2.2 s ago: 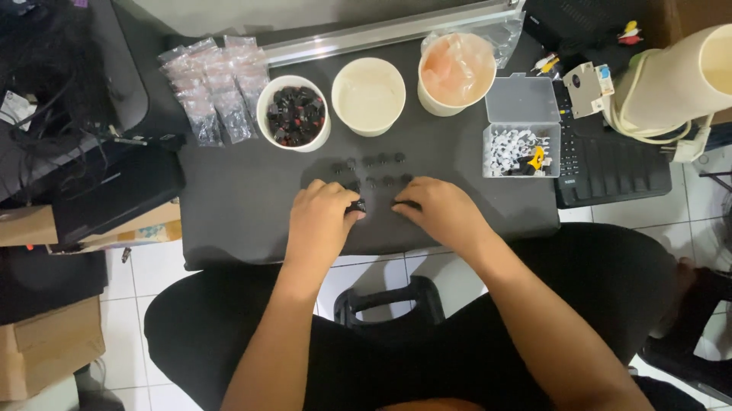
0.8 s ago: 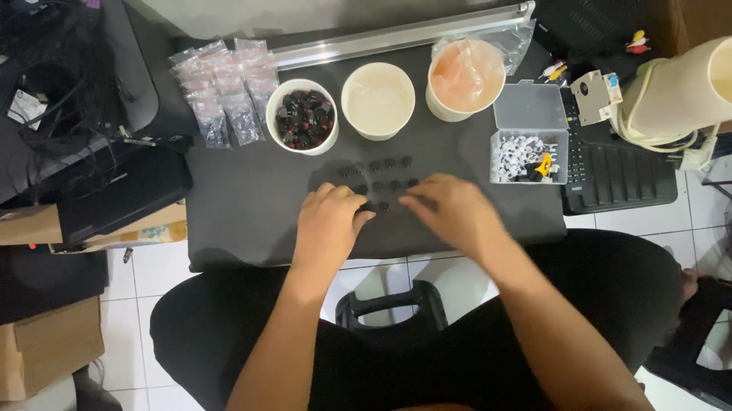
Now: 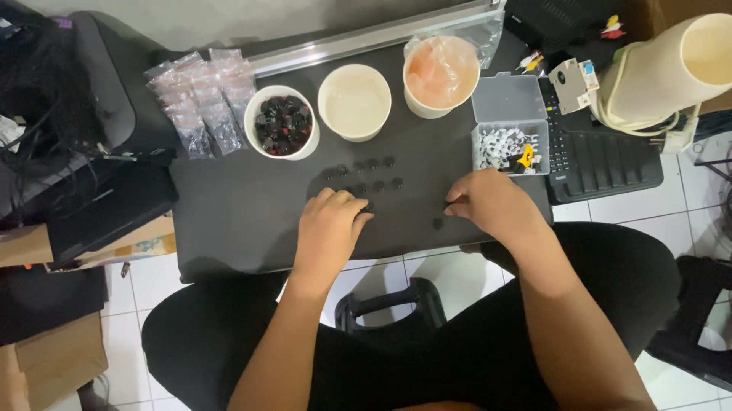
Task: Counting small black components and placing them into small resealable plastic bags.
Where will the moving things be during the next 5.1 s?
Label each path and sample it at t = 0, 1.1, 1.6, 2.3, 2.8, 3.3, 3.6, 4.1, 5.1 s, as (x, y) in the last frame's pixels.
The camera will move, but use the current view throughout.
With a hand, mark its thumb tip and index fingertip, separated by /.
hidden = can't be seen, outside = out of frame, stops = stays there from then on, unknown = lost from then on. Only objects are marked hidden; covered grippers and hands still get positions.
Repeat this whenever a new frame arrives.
small black component: (447, 205) (386, 207) stops
small black component: (438, 224) (438, 224) (438, 224) (438, 224) (438, 224) (432, 223) (425, 218) (417, 208) (409, 201)
left hand: (368, 216)/(364, 207) (370, 219)/(365, 206) (370, 216)/(366, 208) (369, 216)/(365, 207) (368, 217)/(364, 208) (371, 217)/(365, 206) (371, 217)/(366, 206) (371, 218)/(367, 206) (389, 213)/(387, 208)
right hand: (453, 209)/(450, 201) (388, 215)/(385, 202) (394, 207)/(393, 201) (392, 207)/(390, 204) (413, 208)/(408, 203) (438, 228)/(433, 214) (419, 239)/(420, 214) (417, 222)/(419, 198) (409, 204)/(407, 201)

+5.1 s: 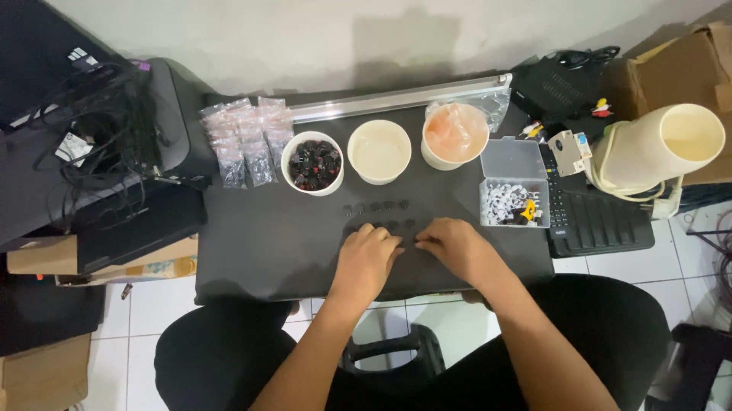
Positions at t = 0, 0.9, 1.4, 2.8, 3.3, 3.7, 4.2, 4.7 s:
left hand: (400, 251)/(397, 246) (399, 251)/(397, 246) (336, 235)/(330, 223) (330, 237)/(312, 208) (331, 235)/(312, 205) (332, 235)/(314, 206) (330, 224)/(316, 205) (337, 222)/(315, 205)
right hand: (419, 244)/(417, 241) (417, 246)/(413, 242) (422, 224)/(425, 197) (427, 218)/(427, 190) (429, 218)/(428, 191) (429, 218)/(429, 191) (431, 215)/(429, 189) (430, 205)/(429, 194)

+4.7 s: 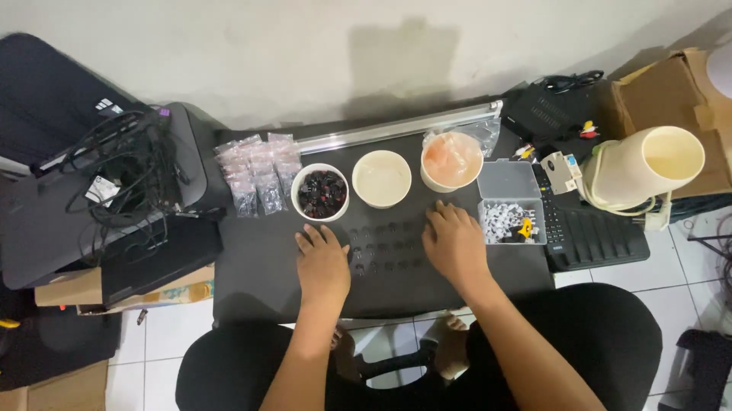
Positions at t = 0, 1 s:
right hand: (431, 227)/(429, 216) (440, 170)/(444, 169)

